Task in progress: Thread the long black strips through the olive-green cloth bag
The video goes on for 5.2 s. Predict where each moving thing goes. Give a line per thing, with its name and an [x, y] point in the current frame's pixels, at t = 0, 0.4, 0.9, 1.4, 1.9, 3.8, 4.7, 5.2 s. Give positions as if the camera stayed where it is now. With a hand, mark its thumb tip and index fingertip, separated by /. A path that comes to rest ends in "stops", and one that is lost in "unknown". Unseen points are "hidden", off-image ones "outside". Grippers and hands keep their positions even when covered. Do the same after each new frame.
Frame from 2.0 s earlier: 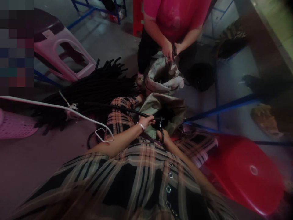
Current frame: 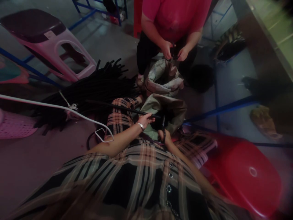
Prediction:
left hand: [152, 113]/[151, 114] [156, 116]/[154, 115] [157, 118]/[155, 116] [157, 118]/[155, 117] [157, 118]/[155, 117] [153, 113]/[150, 114] [157, 117]/[154, 117] [157, 117]/[154, 117]

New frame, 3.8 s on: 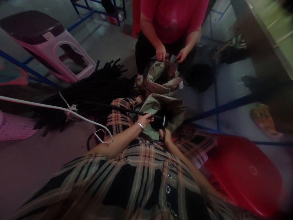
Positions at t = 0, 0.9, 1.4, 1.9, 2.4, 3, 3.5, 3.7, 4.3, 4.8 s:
left hand: [152, 113]/[149, 114] [156, 117]/[154, 117] [156, 117]/[154, 117] [156, 117]/[154, 117] [156, 116]/[153, 116] [152, 113]/[149, 114] [152, 113]/[150, 113] [153, 114]/[150, 113] [156, 118]/[154, 116] [156, 118]/[154, 116]

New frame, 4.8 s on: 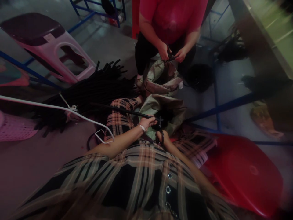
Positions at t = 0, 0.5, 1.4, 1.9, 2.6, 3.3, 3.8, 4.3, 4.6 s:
left hand: [156, 118]/[154, 116] [155, 119]/[154, 117] [155, 117]/[152, 116] [149, 111]/[147, 112] [150, 112]/[149, 112] [154, 116]/[152, 115] stops

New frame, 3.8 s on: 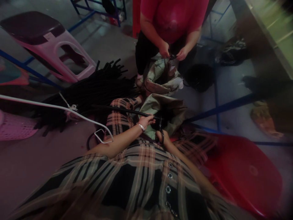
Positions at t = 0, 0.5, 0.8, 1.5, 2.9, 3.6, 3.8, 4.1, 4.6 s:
left hand: [155, 116]/[152, 115] [155, 117]/[152, 116] [155, 117]/[153, 116] [155, 116]/[152, 116] [150, 112]/[148, 112] [155, 116]/[153, 115] stops

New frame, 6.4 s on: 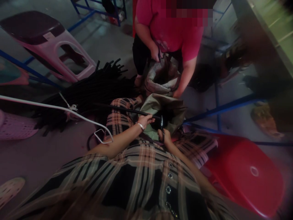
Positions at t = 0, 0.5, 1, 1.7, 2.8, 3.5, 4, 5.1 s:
long black strip: [127, 110] [126, 111] [128, 113] [128, 113] [129, 112] [128, 112] [128, 111] [80, 94]
left hand: [153, 115]/[151, 115] [152, 114]/[150, 113] [156, 117]/[154, 116] [156, 118]/[154, 116] [154, 116]/[151, 116] [154, 116]/[151, 116] [153, 116]/[151, 116] [102, 92]/[97, 93]

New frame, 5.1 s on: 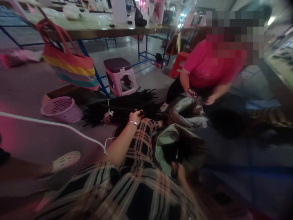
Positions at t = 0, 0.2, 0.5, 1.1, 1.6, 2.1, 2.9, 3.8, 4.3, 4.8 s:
long black strip: [127, 108] [121, 105] [116, 103] [114, 98] [121, 97] [149, 113] [156, 131] stops
left hand: [141, 111]/[137, 110] [131, 109]/[127, 108] [125, 107]/[123, 107] [119, 105]/[122, 108] [133, 105]/[132, 107] [169, 126]/[166, 123] [177, 147]/[175, 144] [175, 146]/[172, 145] stops

